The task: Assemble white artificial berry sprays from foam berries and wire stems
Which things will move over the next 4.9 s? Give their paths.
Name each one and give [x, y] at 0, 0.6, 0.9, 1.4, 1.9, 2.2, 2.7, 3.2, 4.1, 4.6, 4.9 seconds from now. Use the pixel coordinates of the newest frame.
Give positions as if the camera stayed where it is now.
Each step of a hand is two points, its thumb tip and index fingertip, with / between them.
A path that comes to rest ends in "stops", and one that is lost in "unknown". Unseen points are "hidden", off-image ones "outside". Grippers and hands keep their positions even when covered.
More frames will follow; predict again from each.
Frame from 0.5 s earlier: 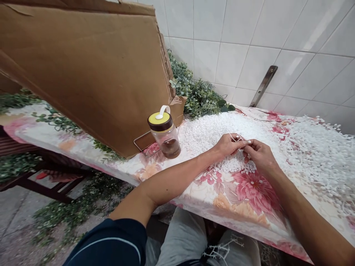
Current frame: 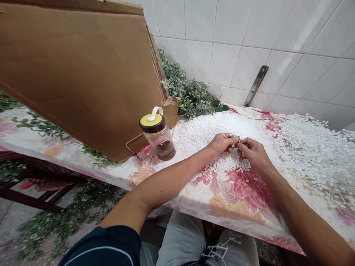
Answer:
left hand: [244, 138]/[237, 143] [245, 140]/[239, 143] [244, 139]/[238, 143] [252, 145]/[245, 148] [248, 140]/[240, 144] [248, 140]/[241, 144] [249, 140]/[241, 144] [248, 141]/[241, 144] [244, 138]/[239, 142] stops
right hand: [235, 144]/[237, 146] [236, 144]/[237, 146] [236, 142]/[237, 146] [241, 143]/[243, 144] [243, 137]/[244, 141] [243, 137]/[244, 141] [241, 142]/[242, 141] [241, 142]/[240, 140] stops

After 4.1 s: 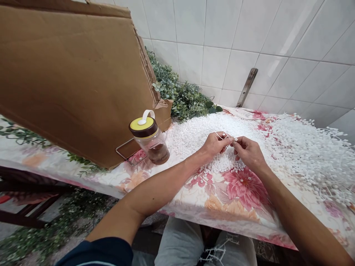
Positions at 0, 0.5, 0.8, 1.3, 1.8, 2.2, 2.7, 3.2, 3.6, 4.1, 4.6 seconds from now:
left hand: [236, 139]/[233, 143] [232, 140]/[229, 144] [235, 139]/[230, 143] [236, 140]/[231, 143] [232, 140]/[230, 142] [236, 140]/[232, 144] [233, 144]/[230, 149] [234, 143]/[230, 148] [234, 145]/[230, 149] [231, 145]/[229, 150] [231, 146]/[229, 151]

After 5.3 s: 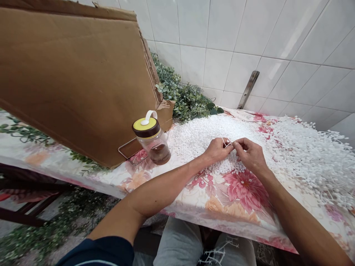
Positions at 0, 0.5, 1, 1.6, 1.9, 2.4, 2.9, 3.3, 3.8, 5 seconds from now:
left hand: [234, 146]/[230, 152] [234, 142]/[231, 147] [233, 143]/[230, 147] [235, 147]/[232, 151] [236, 145]/[233, 149] [238, 150]/[232, 154] [240, 147]/[234, 146] [240, 145]/[234, 145] [237, 142]/[234, 142] [238, 139]/[235, 142]
right hand: [234, 143]/[234, 146] [234, 141]/[234, 146] [235, 144]/[234, 146] [237, 144]/[236, 144] [245, 138]/[246, 138] [236, 141]/[235, 143] [237, 141]/[238, 144] [237, 141]/[236, 144] [236, 141]/[236, 145] [234, 142]/[235, 147]

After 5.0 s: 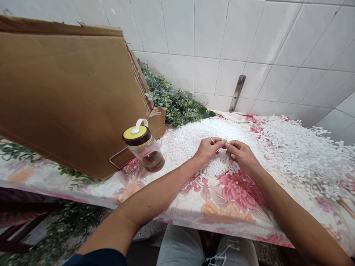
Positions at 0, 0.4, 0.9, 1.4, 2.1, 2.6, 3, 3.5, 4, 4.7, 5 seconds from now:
right hand: [224, 144]/[227, 148] [224, 144]/[226, 148] [224, 144]/[225, 148] [225, 144]/[226, 148] [224, 145]/[225, 149] [224, 145]/[226, 149] [228, 145]/[229, 146] [232, 138]/[233, 142] [227, 143]/[228, 143] [225, 145]/[225, 148] [226, 145]/[226, 148]

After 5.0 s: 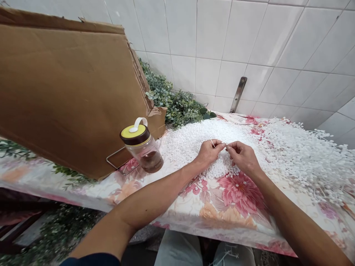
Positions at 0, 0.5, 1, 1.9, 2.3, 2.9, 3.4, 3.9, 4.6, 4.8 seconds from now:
left hand: [227, 144]/[224, 148] [226, 144]/[223, 148] [223, 145]/[223, 147] [226, 147]/[224, 150] [226, 147]/[224, 151] [230, 151]/[228, 153] [227, 148]/[226, 151] [227, 148]/[226, 151] [227, 149]/[228, 151] [226, 151]/[227, 152]
right hand: [227, 147]/[227, 149] [228, 148]/[227, 150] [228, 148]/[227, 149] [229, 146]/[227, 146] [228, 148]/[227, 148] [239, 143]/[239, 144] [236, 142]/[236, 143] [236, 141]/[236, 142] [228, 146]/[227, 145] [226, 149]/[226, 149]

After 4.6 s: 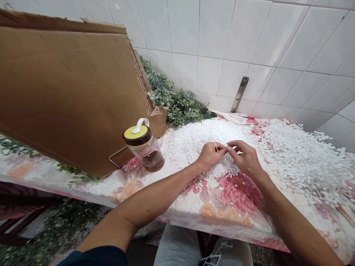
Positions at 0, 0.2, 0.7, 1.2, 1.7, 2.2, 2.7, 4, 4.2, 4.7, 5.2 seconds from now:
white branched berry spray: [221, 151] [221, 151] [221, 151] [221, 151] [223, 152] [227, 154] [228, 154] [216, 125] [216, 125] [218, 128] [223, 137]
left hand: [227, 150]/[228, 152] [226, 151]/[228, 153] [227, 152]/[228, 152] [226, 151]/[228, 153] [230, 153]/[230, 155] [232, 159]/[234, 161] [231, 163]/[234, 166] [226, 140]/[223, 140] [225, 139]/[221, 141] [226, 144]/[225, 140] [229, 144]/[226, 145]
right hand: [228, 147]/[228, 146] [226, 150]/[226, 150] [229, 149]/[228, 150] [230, 152]/[230, 152] [245, 142]/[244, 143] [232, 142]/[231, 150] [230, 147]/[232, 143] [237, 143]/[236, 138] [230, 149]/[231, 148] [228, 146]/[229, 147] [231, 146]/[229, 143]

